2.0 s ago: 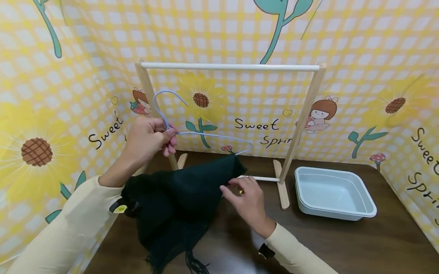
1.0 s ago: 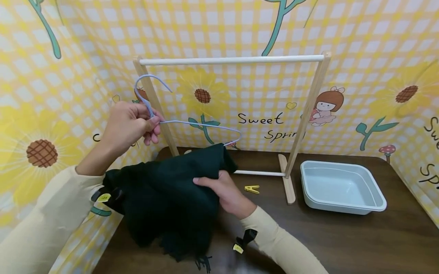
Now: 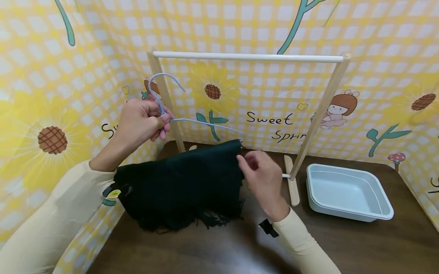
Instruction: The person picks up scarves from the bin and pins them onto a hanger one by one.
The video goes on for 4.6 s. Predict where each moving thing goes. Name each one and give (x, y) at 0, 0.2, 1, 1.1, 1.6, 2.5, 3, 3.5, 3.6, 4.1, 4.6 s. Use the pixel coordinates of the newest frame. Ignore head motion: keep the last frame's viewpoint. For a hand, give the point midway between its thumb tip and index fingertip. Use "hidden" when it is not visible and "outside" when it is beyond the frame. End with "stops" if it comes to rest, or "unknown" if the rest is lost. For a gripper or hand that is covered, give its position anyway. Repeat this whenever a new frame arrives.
light blue wire hanger: (171, 119) (177, 116) (194, 115) (195, 117) (200, 125) (174, 105) (161, 107) (164, 111) (163, 111) (175, 117) (180, 122)
dark green fringed scarf: (182, 186) (180, 184) (185, 192) (185, 192) (180, 201) (177, 180) (173, 180) (176, 182) (174, 182) (180, 198) (178, 203)
left hand: (162, 121) (168, 118) (182, 117) (184, 118) (189, 126) (164, 108) (155, 106) (153, 113) (154, 113) (166, 119) (172, 124)
right hand: (229, 159) (197, 162) (144, 155) (144, 154) (137, 159) (222, 163) (227, 164) (230, 164) (229, 161) (152, 163) (136, 166)

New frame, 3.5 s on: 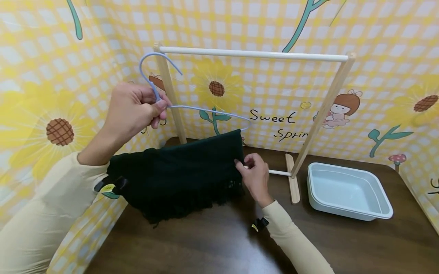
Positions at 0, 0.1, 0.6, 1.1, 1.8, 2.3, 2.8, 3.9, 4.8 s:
light blue wire hanger: (170, 107) (170, 106) (181, 113) (185, 118) (181, 112) (171, 101) (158, 87) (161, 88) (148, 83)
dark green fringed scarf: (180, 177) (178, 177) (184, 192) (182, 197) (188, 182) (183, 175) (175, 165) stops
left hand: (160, 108) (161, 108) (173, 114) (178, 119) (176, 111) (167, 100) (155, 84) (156, 86) (144, 77)
right hand: (233, 161) (232, 158) (157, 158) (141, 160) (194, 211) (249, 196) (242, 193) (214, 153) (238, 173)

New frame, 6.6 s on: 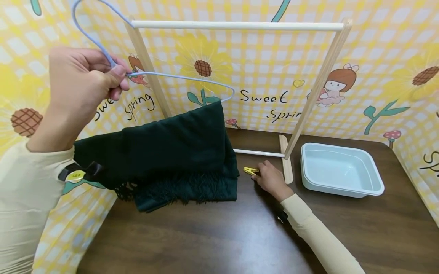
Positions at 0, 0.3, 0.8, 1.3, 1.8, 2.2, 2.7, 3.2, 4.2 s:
light blue wire hanger: (130, 75) (135, 80) (142, 86) (147, 90) (153, 96) (153, 98) (154, 100) (159, 102) (145, 92)
dark green fringed scarf: (162, 158) (165, 160) (166, 164) (166, 166) (168, 170) (166, 170) (166, 171) (165, 173) (165, 166)
yellow clothespin: (251, 171) (252, 168) (250, 166) (240, 153) (228, 134) (223, 129) (220, 126) (218, 128) (210, 113)
left hand: (124, 73) (130, 77) (136, 85) (141, 91) (144, 97) (143, 99) (142, 102) (146, 106) (139, 96)
right hand: (246, 173) (248, 168) (246, 164) (237, 153) (225, 133) (221, 127) (219, 123) (215, 124) (240, 142)

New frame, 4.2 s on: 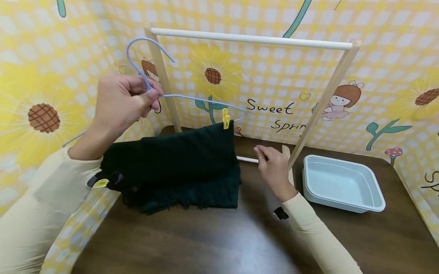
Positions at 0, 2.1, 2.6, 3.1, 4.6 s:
light blue wire hanger: (161, 95) (157, 121) (158, 125) (157, 126) (170, 118)
dark green fringed scarf: (175, 167) (167, 179) (167, 181) (166, 183) (176, 182)
yellow clothespin: (226, 118) (222, 144) (222, 147) (220, 148) (229, 145)
left hand: (154, 98) (146, 122) (144, 128) (142, 129) (154, 120)

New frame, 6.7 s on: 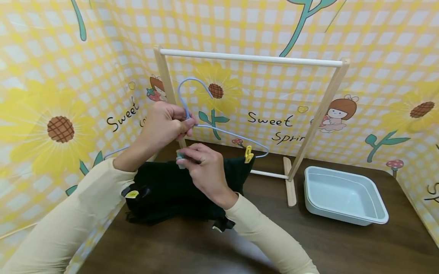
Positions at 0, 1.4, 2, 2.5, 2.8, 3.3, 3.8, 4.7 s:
light blue wire hanger: (196, 125) (200, 130) (195, 123) (191, 118) (188, 111) (182, 102) (177, 96) (169, 86)
dark green fringed scarf: (182, 190) (187, 199) (191, 187) (192, 183) (191, 180) (192, 178) (191, 174) (186, 169)
yellow clothespin: (248, 155) (254, 156) (249, 147) (246, 139) (243, 132) (237, 121) (232, 113) (225, 102)
pale green clothespin: (181, 158) (155, 166) (153, 164) (152, 159) (151, 156) (148, 151) (146, 148) (141, 141)
left hand: (186, 127) (191, 131) (187, 125) (182, 119) (180, 114) (179, 100) (173, 94) (165, 85)
right hand: (170, 156) (149, 164) (225, 180) (277, 163) (295, 157) (305, 149) (303, 146) (295, 147)

